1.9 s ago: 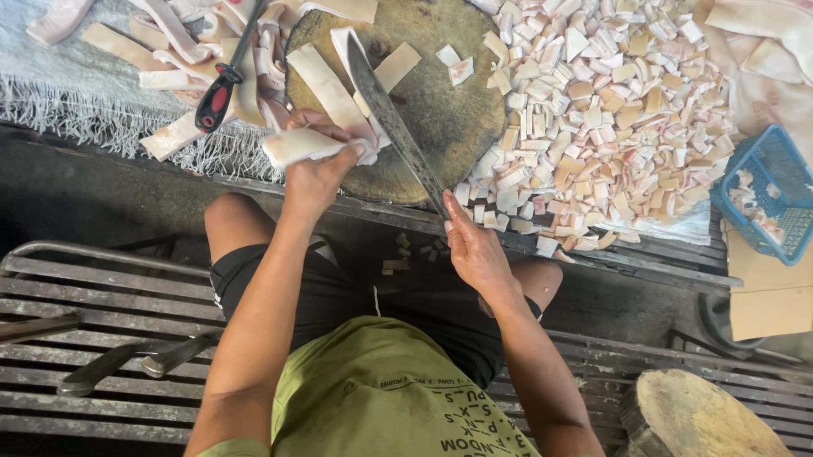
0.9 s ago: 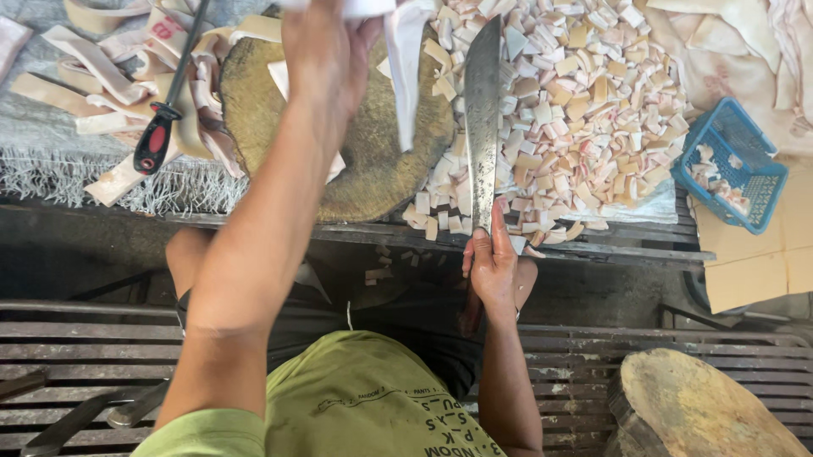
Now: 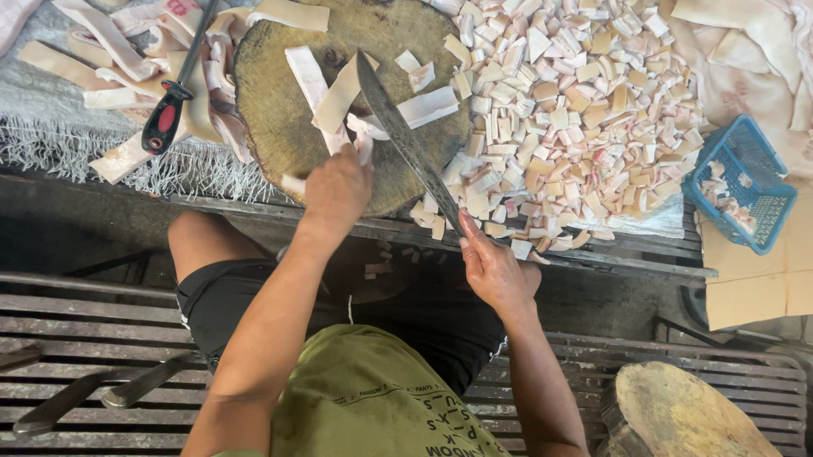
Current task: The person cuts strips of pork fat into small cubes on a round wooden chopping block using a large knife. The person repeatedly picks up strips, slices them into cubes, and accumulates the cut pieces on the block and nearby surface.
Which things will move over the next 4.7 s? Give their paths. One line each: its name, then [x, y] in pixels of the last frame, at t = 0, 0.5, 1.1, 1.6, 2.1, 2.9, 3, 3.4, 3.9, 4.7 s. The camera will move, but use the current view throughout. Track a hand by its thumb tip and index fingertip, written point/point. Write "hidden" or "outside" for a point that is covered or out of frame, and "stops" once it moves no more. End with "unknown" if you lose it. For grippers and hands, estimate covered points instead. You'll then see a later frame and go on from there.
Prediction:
large knife: [406, 142] [389, 166] [442, 174] [461, 155] [442, 142] [487, 132] [473, 128] [491, 129] [447, 129] [474, 132]
pork fat strip with red stamp: [356, 142] [331, 196] [263, 157] [282, 130] stops
long white pork fat strip: [417, 110] [417, 110] [417, 110] [407, 159] [393, 164] [382, 172] [384, 173] [385, 176] [389, 176] [398, 174]
left hand: [372, 165]/[350, 159] [349, 172]/[343, 183] [366, 143]/[333, 88] [381, 180]/[384, 152] [355, 206]/[355, 165] [347, 203]/[345, 175] [348, 204]/[347, 177] [356, 204]/[353, 178] [367, 200]/[362, 174] [387, 197]/[382, 172]
right hand: [461, 242]/[462, 208] [473, 246]/[458, 215] [465, 279]/[476, 244] [465, 273]/[483, 235] [457, 260]/[472, 223] [480, 266]/[495, 234] [464, 263]/[476, 227] [468, 260]/[489, 232] [450, 266]/[464, 230] [466, 266]/[485, 235]

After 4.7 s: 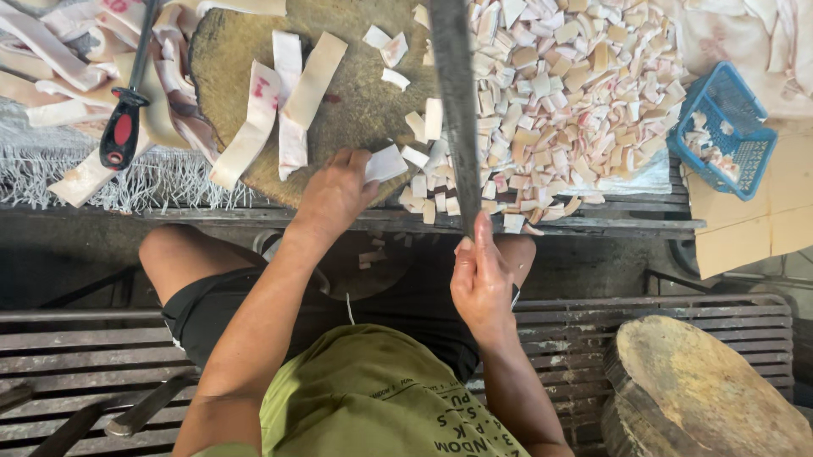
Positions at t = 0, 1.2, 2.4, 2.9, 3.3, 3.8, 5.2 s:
large knife: [456, 108] [384, 156] [453, 108] [411, 125] [412, 115] [435, 97] [412, 139]
tan pork skin strip: [313, 81] [317, 74] [377, 169] [366, 174] [369, 171] [378, 169] hidden
white pork fat strip: [288, 69] [288, 69] [288, 69] [288, 69] [288, 69] [288, 69] [282, 89]
left hand: [373, 185]/[365, 160] [332, 142]/[309, 100] [340, 194]/[358, 174] [337, 200]/[334, 172] [349, 194]/[344, 168] [360, 189]/[353, 164] [329, 143]/[290, 101]
right hand: [462, 247]/[478, 215] [427, 262]/[435, 218] [469, 240]/[487, 204] [454, 247]/[458, 209] [451, 250]/[460, 212] [459, 248]/[473, 214] [445, 264]/[457, 227]

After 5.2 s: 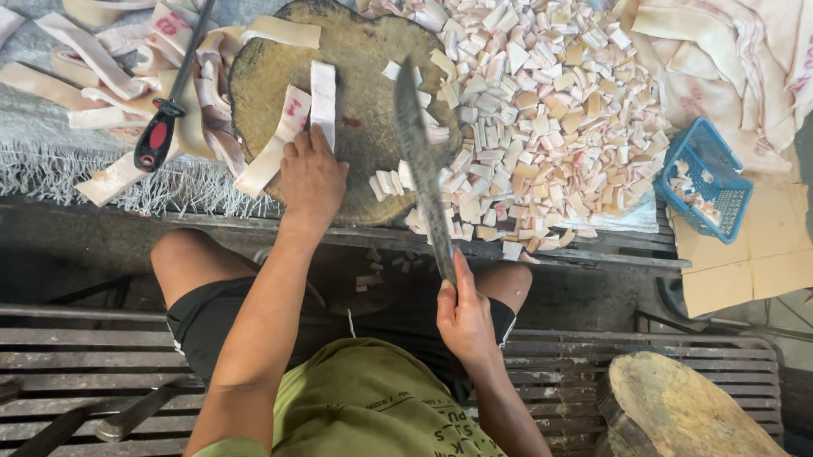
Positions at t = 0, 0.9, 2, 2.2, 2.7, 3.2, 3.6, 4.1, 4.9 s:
large knife: [420, 165] [513, 134] [393, 169] [439, 137] [464, 134] [446, 129] [461, 130] [450, 132] [414, 167]
pork fat strip with red stamp: [276, 145] [276, 145] [276, 145] [276, 145] [276, 145] [276, 145] [276, 145] [276, 145] [292, 127]
white pork fat strip: [323, 104] [391, 183] [384, 186] [376, 189] [374, 190] [375, 186] [373, 183] [359, 182] hidden
left hand: [342, 164]/[311, 123] [330, 221]/[341, 184] [337, 216]/[335, 194] [338, 214]/[338, 192] [347, 211]/[345, 191] [359, 207]/[355, 189] [364, 207]/[360, 188] [357, 214]/[346, 187] [308, 149]/[290, 136]
right hand: [444, 286]/[458, 250] [483, 265]/[508, 240] [435, 272]/[441, 233] [458, 273]/[473, 236] [458, 274]/[478, 241] [445, 272]/[461, 242] [452, 275]/[471, 247] [441, 280]/[457, 252] [446, 265]/[452, 232]

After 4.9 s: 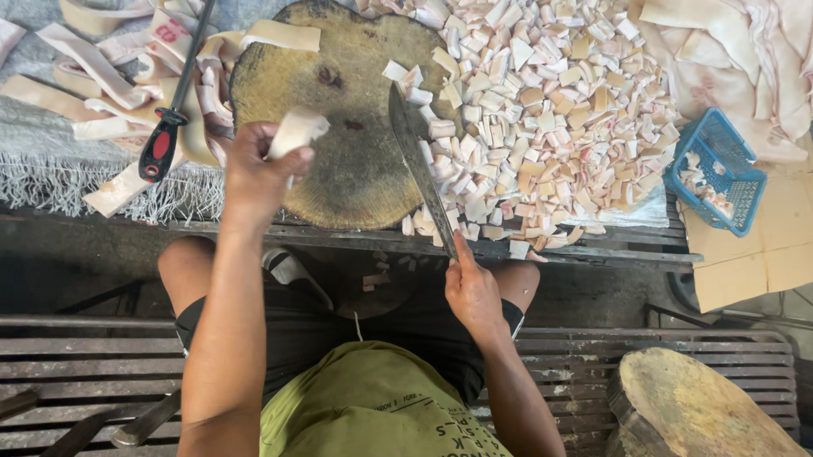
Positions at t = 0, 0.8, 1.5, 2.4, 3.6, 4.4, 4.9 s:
large knife: [418, 168] [491, 137] [412, 154] [413, 139] [374, 179] [366, 206] [407, 157]
pork fat strip with red stamp: [295, 133] [361, 207] [358, 206] [361, 205] [365, 200] hidden hidden
cream pork skin strip: [282, 36] [282, 36] [282, 36] [282, 36] [282, 36] [282, 36] [297, 60]
left hand: [311, 154]/[293, 141] [327, 235]/[329, 213] [326, 234]/[325, 206] [341, 229]/[336, 210] [361, 215]/[354, 198] [285, 98]/[292, 69] [283, 66]/[290, 65]
right hand: [452, 265]/[458, 232] [472, 276]/[490, 250] [449, 277]/[457, 240] [449, 277]/[458, 242] [427, 285]/[427, 249] [431, 294]/[431, 256] [448, 255]/[453, 218]

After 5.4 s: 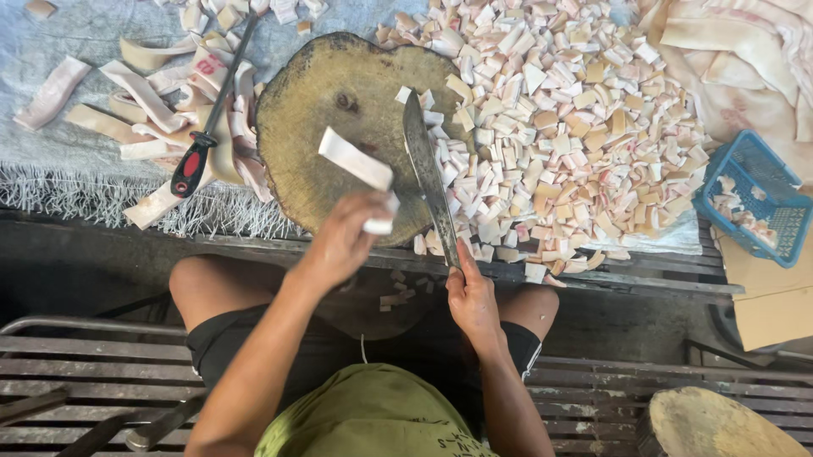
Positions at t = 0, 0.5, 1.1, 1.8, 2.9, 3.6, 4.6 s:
large knife: [428, 175] [394, 178] [433, 181] [485, 149] [392, 196] [451, 158] [469, 179]
cream pork skin strip: [380, 216] [343, 235] [374, 205] [399, 211] [380, 218] [379, 218] [370, 220]
short white pork fat strip: [354, 159] [354, 159] [354, 159] [354, 159] [354, 159] [354, 159] [395, 162]
left hand: [377, 229]/[382, 214] [334, 243]/[326, 236] [375, 216]/[366, 203] [386, 232]/[387, 207] [368, 232]/[362, 217] [377, 235]/[366, 212] [376, 165]/[368, 157]
right hand: [455, 273]/[462, 240] [455, 291]/[455, 256] [473, 281]/[473, 246] [490, 284]/[504, 256] [444, 300]/[442, 262] [456, 303]/[471, 269] [473, 295]/[488, 258]

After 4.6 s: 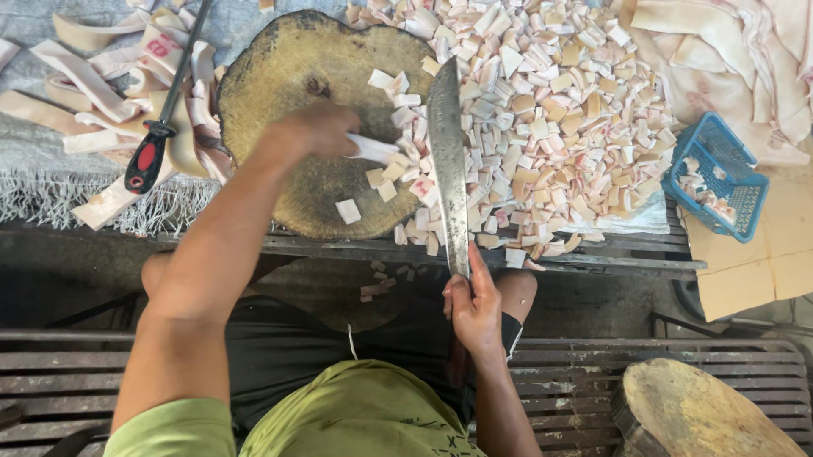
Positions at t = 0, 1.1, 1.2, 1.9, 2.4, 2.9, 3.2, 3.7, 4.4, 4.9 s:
large knife: [448, 165] [486, 135] [390, 166] [394, 155] [417, 144] [425, 136] [369, 190] [408, 166] [385, 95] [401, 109]
short white pork fat strip: [372, 150] [365, 211] [364, 212] [341, 220] [347, 217] [345, 216] [339, 217] hidden hidden hidden
left hand: [352, 153]/[343, 145] [361, 225]/[357, 186] [359, 225]/[354, 182] [330, 235]/[324, 213] [343, 238]/[340, 227] [348, 232]/[343, 224] [345, 232]/[342, 217] [358, 219]/[358, 198] [325, 180]/[304, 138] [192, 196]/[181, 196]
right hand: [455, 282]/[469, 244] [462, 287]/[482, 262] [430, 290]/[436, 254] [440, 290]/[448, 252] [451, 285]/[461, 249] [451, 287]/[463, 255] [420, 291]/[421, 252] [448, 264]/[448, 226] [416, 183]/[419, 150] [155, 106]/[152, 68]

